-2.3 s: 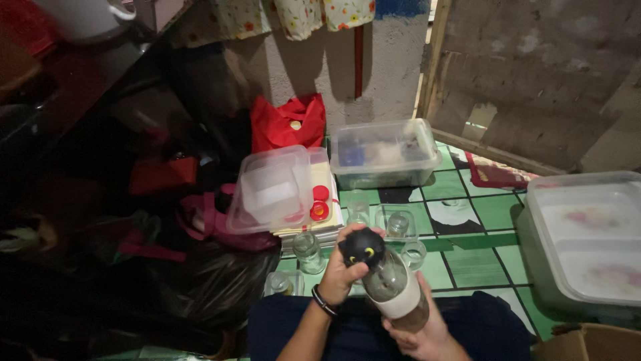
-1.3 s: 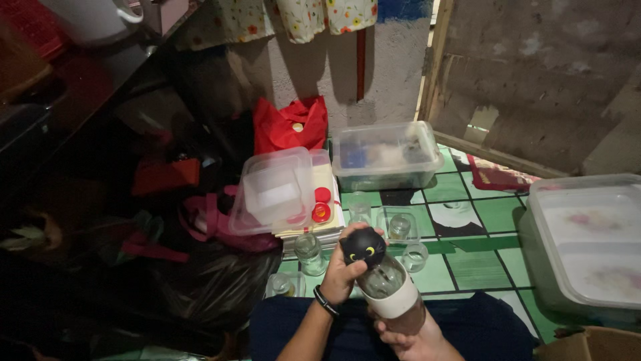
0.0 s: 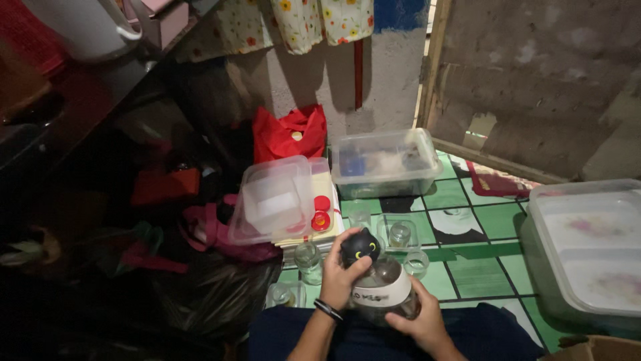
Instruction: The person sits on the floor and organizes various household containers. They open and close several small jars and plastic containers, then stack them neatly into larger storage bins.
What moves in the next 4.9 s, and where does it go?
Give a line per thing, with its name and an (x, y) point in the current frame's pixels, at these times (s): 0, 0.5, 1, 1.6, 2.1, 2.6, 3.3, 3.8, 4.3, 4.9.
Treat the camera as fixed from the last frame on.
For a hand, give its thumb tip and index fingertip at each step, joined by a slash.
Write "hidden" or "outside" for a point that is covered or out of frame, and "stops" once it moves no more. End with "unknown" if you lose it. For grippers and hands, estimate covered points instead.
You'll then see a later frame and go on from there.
clear bottle with black cat cap: (379, 285) (379, 278) (368, 173) (360, 152) stops
left hand: (369, 260)/(359, 232) (371, 248)/(367, 220) (374, 168)/(366, 137) (363, 154)/(359, 130) (364, 159)/(363, 127) (347, 184)/(330, 160) (342, 300)/(330, 281) (319, 266)/(288, 251) stops
right hand: (386, 315)/(394, 276) (406, 295)/(388, 279) (401, 255)/(399, 237) (391, 258)/(384, 254) (393, 252)/(387, 250) (404, 241)/(399, 236) (366, 287)/(363, 279) (342, 304)/(338, 296) (344, 245)/(343, 234) (328, 211)/(316, 194)

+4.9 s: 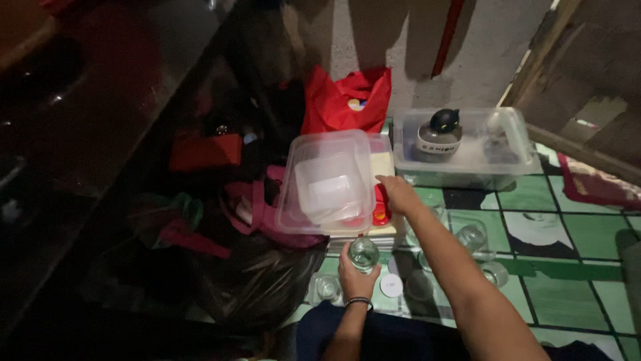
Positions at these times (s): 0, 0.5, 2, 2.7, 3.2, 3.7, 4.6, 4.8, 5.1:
white jar lid: (392, 286) (392, 286) (392, 286) (392, 286) (392, 286) (400, 296) (426, 320) (424, 310) (425, 296)
small clear jar with white label: (494, 275) (494, 275) (494, 275) (494, 275) (494, 275) (494, 275) (494, 275) (488, 282) (507, 279)
plain red lid: (381, 192) (427, 188) (533, 273) (515, 265) (513, 266) (499, 300) (495, 333) stops
short glass jar: (327, 288) (327, 288) hidden (470, 305) stops
left hand: (379, 267)/(348, 243) (376, 276)/(342, 253) (410, 317)/(397, 293) (459, 319)/(466, 288) (404, 320)/(393, 295) (403, 310)/(402, 285) (437, 330)/(421, 304) (429, 318)/(417, 297) (421, 301)/(424, 285)
right hand: (390, 202)/(378, 179) (424, 202)/(432, 173) (525, 271)/(539, 265) (502, 273)/(523, 253) (503, 271)/(521, 257) (491, 316)/(493, 286) (492, 323)/(524, 293) (488, 304)/(504, 261) (502, 282)/(529, 263)

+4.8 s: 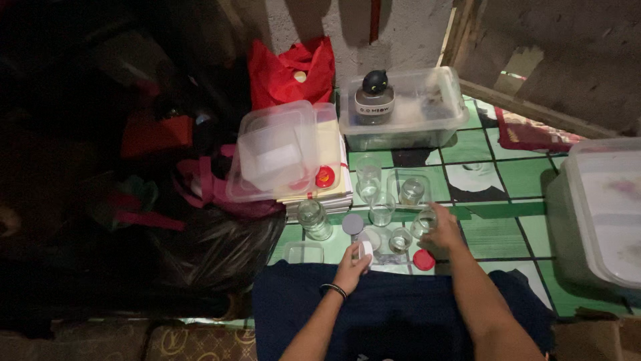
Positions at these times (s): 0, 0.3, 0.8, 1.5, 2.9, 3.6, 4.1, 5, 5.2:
white jar lid: (367, 252) (361, 237) (380, 246) (370, 245) (373, 277) (380, 284) (366, 265) (381, 233) (424, 148)
small clear jar with white label: (425, 223) (437, 217) (405, 255) (390, 262) (391, 296) (395, 306) (390, 283) (389, 258) (415, 167)
left hand: (370, 257)/(362, 242) (356, 240)/(361, 229) (386, 262)/(381, 220) (378, 250)/(370, 231) (380, 285)/(391, 251) (391, 279)/(378, 255) (382, 261)/(367, 247) (368, 250)/(364, 210) (364, 251)/(351, 218)
right hand: (421, 240)/(432, 201) (428, 217)/(449, 198) (388, 273)/(399, 230) (388, 280)/(390, 250) (400, 270)/(370, 258) (402, 284)/(383, 265) (383, 301)/(390, 261) (408, 251)/(385, 245) (422, 172)/(418, 164)

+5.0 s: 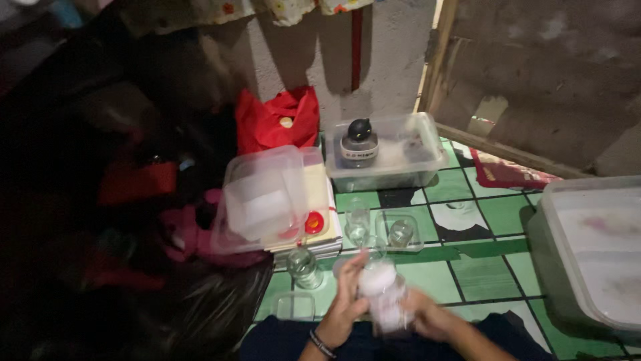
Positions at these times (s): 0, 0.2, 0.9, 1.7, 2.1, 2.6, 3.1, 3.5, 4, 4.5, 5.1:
white jar lid: (377, 278) (411, 187) (394, 133) stops
small clear jar with white label: (387, 304) (403, 206) (393, 143) stops
grey jar lid: (343, 267) (343, 267) (343, 267) (343, 267) (343, 267) (347, 266) (353, 266) (358, 265) (379, 297) (388, 286) (406, 260)
tall clear plastic jar: (358, 223) (358, 223) (358, 223) (358, 220) (383, 219) (325, 282) (322, 276) (337, 278) (364, 295) (368, 280) (382, 263)
left hand: (365, 300)/(358, 256) (361, 298)/(345, 263) (360, 285)/(346, 261) (355, 290)/(344, 265) (349, 294)/(324, 270) (339, 293)/(310, 272) (335, 285)/(304, 266) (343, 291)/(315, 267) (366, 325)/(354, 285) (370, 318)/(363, 274) (383, 304)/(379, 257)
right hand: (405, 296)/(381, 289) (411, 211)/(406, 202) (387, 152)/(402, 131) (354, 216)/(350, 189) (372, 237)/(377, 197) (343, 274)/(340, 258) (342, 268)/(340, 258) (355, 263)/(356, 257) (391, 321)/(363, 282) (396, 316)/(370, 271) (398, 262)/(419, 261)

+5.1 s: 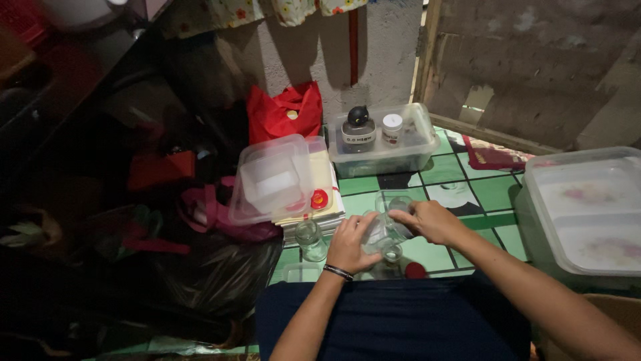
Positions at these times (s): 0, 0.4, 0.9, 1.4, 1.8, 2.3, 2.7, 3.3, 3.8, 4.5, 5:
grey jar lid: (400, 221) (399, 211) (396, 216) (393, 218) (398, 217) (394, 214) (387, 212) (358, 164) stops
tall clear plastic jar: (381, 233) (378, 229) (381, 237) (377, 238) (381, 234) (378, 237) (376, 234) (363, 185) (356, 186) stops
red lid with yellow logo: (317, 200) (317, 200) (317, 200) (317, 200) (317, 200) (317, 200) (317, 200) (317, 200) (317, 200) (318, 203) (400, 206)
left hand: (380, 255)/(376, 213) (377, 251)/(370, 210) (388, 261)/(379, 215) (381, 258)/(368, 215) (382, 255)/(371, 211) (388, 256)/(373, 214) (387, 245)/(369, 207) (359, 266)/(350, 240) (359, 264)/(350, 239) (354, 263)/(348, 240) (354, 262)/(347, 239)
right hand: (392, 218)/(411, 221) (392, 221)/(399, 203) (393, 214)/(391, 200) (389, 212)/(389, 213) (393, 209)/(402, 215) (391, 224)/(384, 195) (379, 219)/(381, 196) (352, 176)/(354, 154) (349, 179)/(351, 153) (318, 203)/(327, 199) (404, 197)/(407, 195)

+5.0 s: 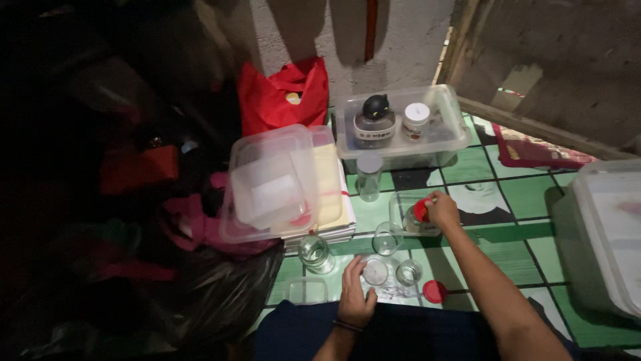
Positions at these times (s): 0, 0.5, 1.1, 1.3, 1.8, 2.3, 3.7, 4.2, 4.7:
red lid with yellow logo: (422, 211) (417, 209) (436, 214) (458, 249) (447, 322) (435, 304) (379, 204) (383, 209) (383, 209)
small jar with yellow label: (415, 219) (415, 220) (426, 222) (437, 265) (424, 332) (413, 310) (376, 215) (382, 221) (382, 221)
left hand: (371, 289)/(363, 262) (371, 290)/(366, 264) (378, 293)/(370, 268) (400, 287)/(386, 258) (405, 286)/(432, 301) (400, 290)/(411, 286) (368, 297)/(365, 287) (380, 330)/(372, 313) (376, 324)/(374, 312)
right hand: (427, 201)/(429, 197) (409, 212)/(421, 200) (431, 225)/(436, 199) (448, 267)/(448, 234) outside/(418, 306) (431, 314)/(429, 286) (387, 214)/(391, 197) (376, 309)/(367, 284) (377, 304)/(372, 267)

